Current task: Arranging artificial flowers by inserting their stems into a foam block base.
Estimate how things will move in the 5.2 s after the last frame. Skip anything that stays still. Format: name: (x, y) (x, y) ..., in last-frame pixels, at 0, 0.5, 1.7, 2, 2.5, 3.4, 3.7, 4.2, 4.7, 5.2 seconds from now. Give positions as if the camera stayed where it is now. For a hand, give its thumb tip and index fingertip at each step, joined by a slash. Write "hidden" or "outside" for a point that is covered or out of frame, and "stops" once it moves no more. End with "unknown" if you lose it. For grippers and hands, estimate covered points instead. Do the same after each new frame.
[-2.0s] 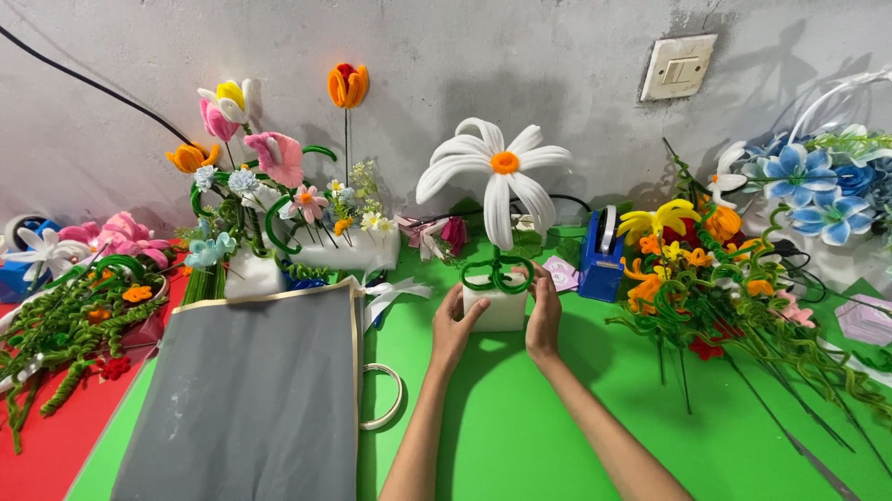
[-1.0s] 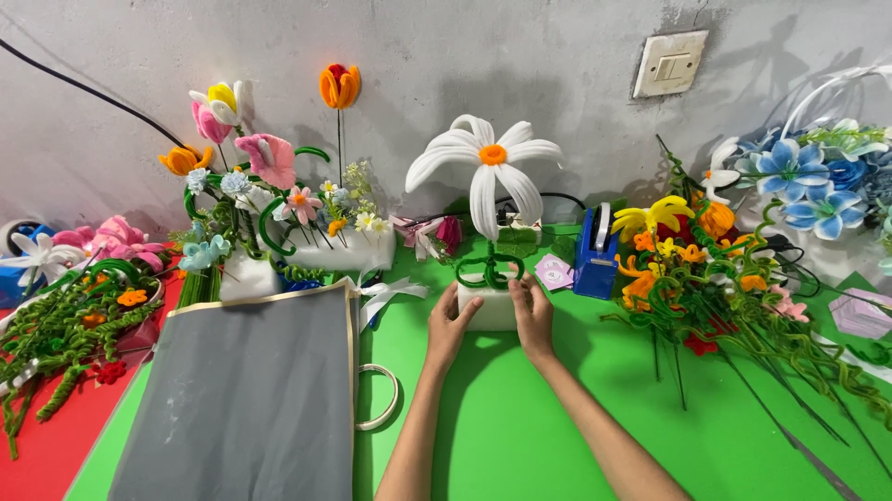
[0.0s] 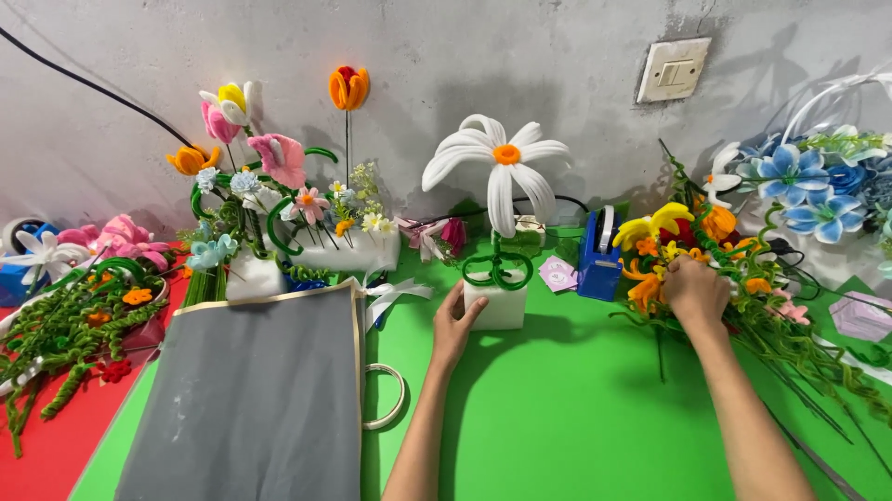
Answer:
yellow flower with white center: (652, 224) (689, 168) (653, 206) (653, 206) (653, 206) (654, 215) (687, 187) (672, 151) (649, 168) (686, 97)
right hand: (672, 274)/(674, 271) (680, 236)/(684, 234) (691, 257)/(685, 258) (658, 270)/(649, 251) (638, 265)/(634, 245) (635, 261)/(633, 270) (649, 248)/(646, 251) (641, 236)/(637, 242) (605, 236)/(596, 243) (600, 185)/(594, 194)

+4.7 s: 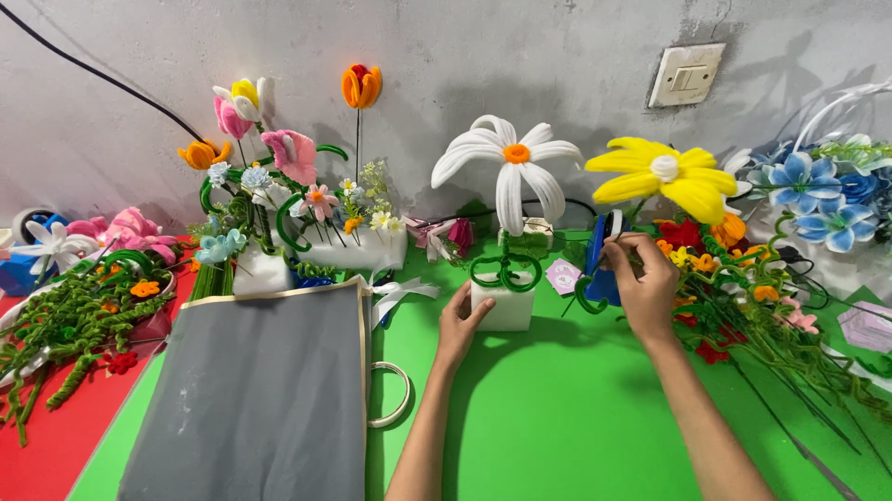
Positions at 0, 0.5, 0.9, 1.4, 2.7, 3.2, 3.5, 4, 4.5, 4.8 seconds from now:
large white flower with orange center: (516, 157) (516, 157) (516, 157) (516, 157) (516, 157) (508, 160) (491, 169) (503, 170) (501, 172) (508, 173)
yellow flower with white center: (663, 173) (704, 102) (655, 95) (584, 153) (592, 165) stops
right hand: (615, 239)/(607, 246) (613, 188)/(606, 196) (591, 184)/(584, 195) (551, 225)/(549, 236) (575, 236)/(567, 234) (501, 232)/(509, 195) (499, 234)/(506, 194) (503, 214)/(511, 205) (500, 221)/(517, 226) (504, 221)/(523, 210)

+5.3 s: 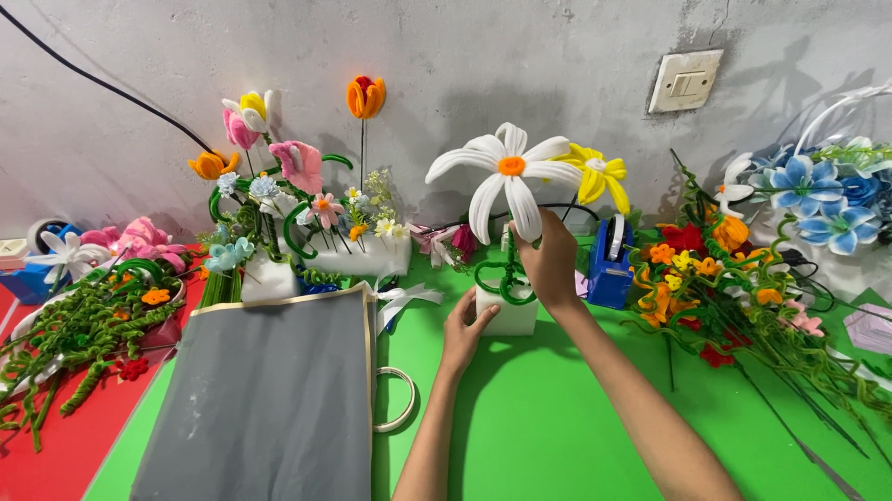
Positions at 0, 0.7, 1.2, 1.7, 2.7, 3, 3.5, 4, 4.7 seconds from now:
large white flower with orange center: (510, 170) (503, 170) (503, 170) (503, 170) (484, 208) (490, 208) (485, 185) (471, 173) (455, 177)
yellow flower with white center: (594, 171) (591, 167) (588, 169) (592, 173) (565, 166) (555, 166) (555, 167) (557, 177) (574, 180)
left hand: (500, 308)/(482, 283) (499, 306)/(481, 282) (499, 306)/(482, 282) (472, 279)/(461, 256) (490, 268)/(509, 253) (495, 270)/(512, 250) (493, 254)/(503, 250) (494, 249)/(490, 232) (487, 255)/(489, 253)
right hand: (513, 222)/(525, 211) (538, 227)/(532, 217) (532, 239)/(532, 213) (544, 258)/(529, 246) (527, 257)/(522, 252) (524, 263)/(517, 250) (524, 259)/(515, 246) (523, 260)/(525, 248) (529, 257)/(532, 250)

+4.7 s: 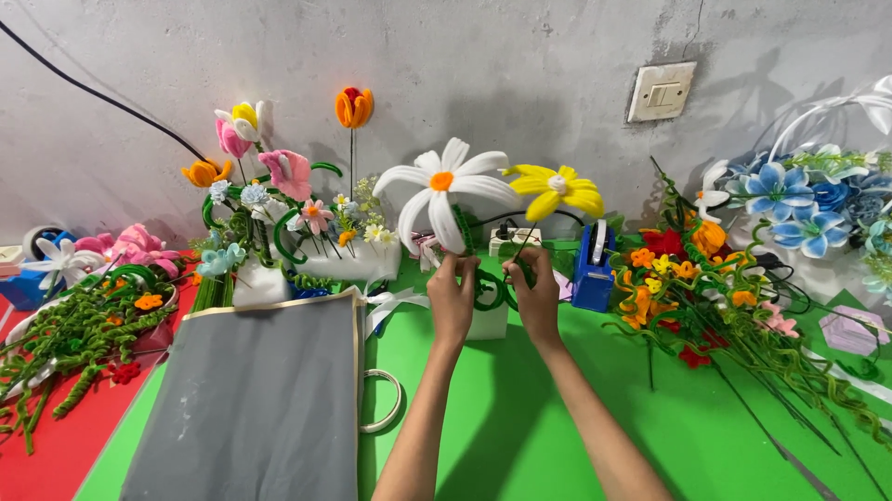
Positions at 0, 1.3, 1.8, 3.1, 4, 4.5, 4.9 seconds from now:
large white flower with orange center: (442, 184) (458, 183) (465, 185) stops
sprig of small orange and yellow flowers: (662, 264) (662, 264) (662, 264) (662, 264) (662, 264) (652, 258) (690, 240)
left hand: (473, 260)/(475, 258) (478, 262)/(476, 254) (479, 262)/(477, 256) (474, 309)/(462, 297) (476, 312)/(468, 312) stops
right hand: (513, 262)/(516, 255) (509, 264)/(509, 257) (510, 262)/(510, 254) (558, 270)/(551, 260) (698, 317)/(706, 322) (694, 297)/(696, 301) (724, 286)/(724, 292)

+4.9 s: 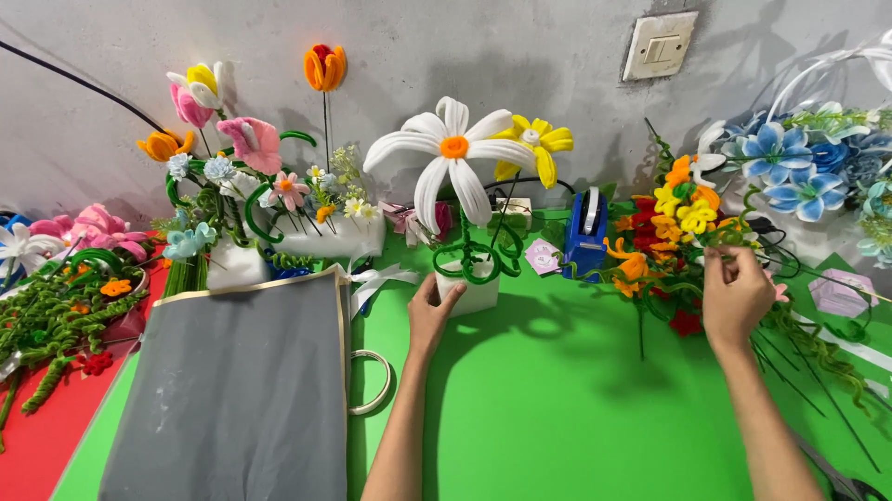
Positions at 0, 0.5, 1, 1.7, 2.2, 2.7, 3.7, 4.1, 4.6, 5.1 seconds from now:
red flower with white center: (644, 220) (644, 220) (644, 220) (644, 220) (644, 220) (644, 220) (644, 220) (644, 220) (655, 209) (659, 203)
sprig of small orange and yellow flowers: (684, 203) (666, 205) (638, 224) stops
right hand: (714, 249)/(714, 256) (704, 261)/(702, 250) (716, 271)/(704, 253) (692, 289)/(684, 264) (698, 294)/(694, 269) (702, 287)/(707, 267) (707, 288)/(693, 281) (700, 287)/(688, 279) (707, 291)/(704, 281) (718, 286)/(718, 280)

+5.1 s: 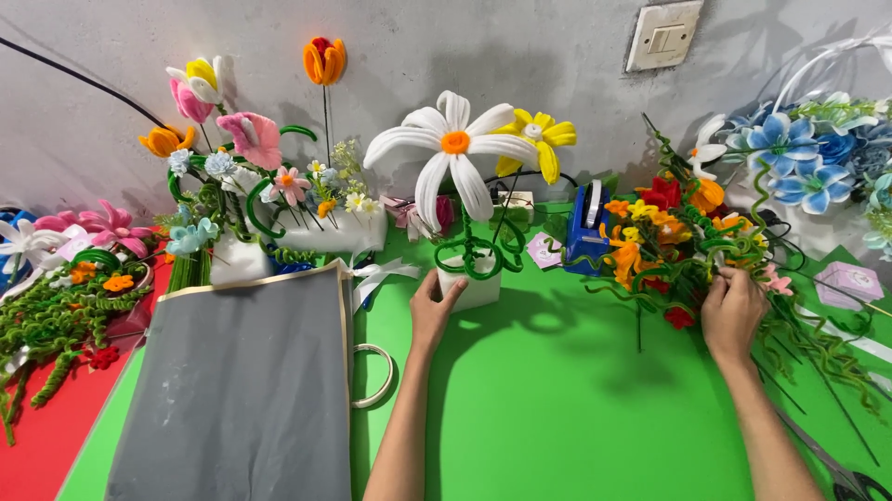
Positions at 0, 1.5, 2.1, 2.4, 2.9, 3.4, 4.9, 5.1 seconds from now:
large white flower with orange center: (454, 146) (454, 146) (454, 146) (454, 146) (454, 146) (467, 140) (499, 135) (505, 140)
yellow flower with white center: (534, 136) (534, 136) (534, 136) (534, 136) (534, 136) (554, 161) (433, 178) (435, 179)
red flower with white center: (661, 193) (683, 161) (739, 147) (772, 92) (668, 137) (569, 131) (706, 143) (694, 110)
left hand: (464, 280)/(457, 277) (464, 280)/(457, 276) (458, 278)/(450, 268) (454, 276)/(449, 266) (456, 272)/(450, 259) (458, 276)/(457, 259) (484, 305)/(476, 286) (481, 301)/(474, 282)
right hand: (721, 278)/(720, 271) (729, 256)/(714, 257) (738, 248)/(749, 244) (708, 241)/(705, 211) (634, 266)/(628, 243) (539, 264)/(537, 247) (598, 232)/(590, 228) (591, 231)/(584, 224)

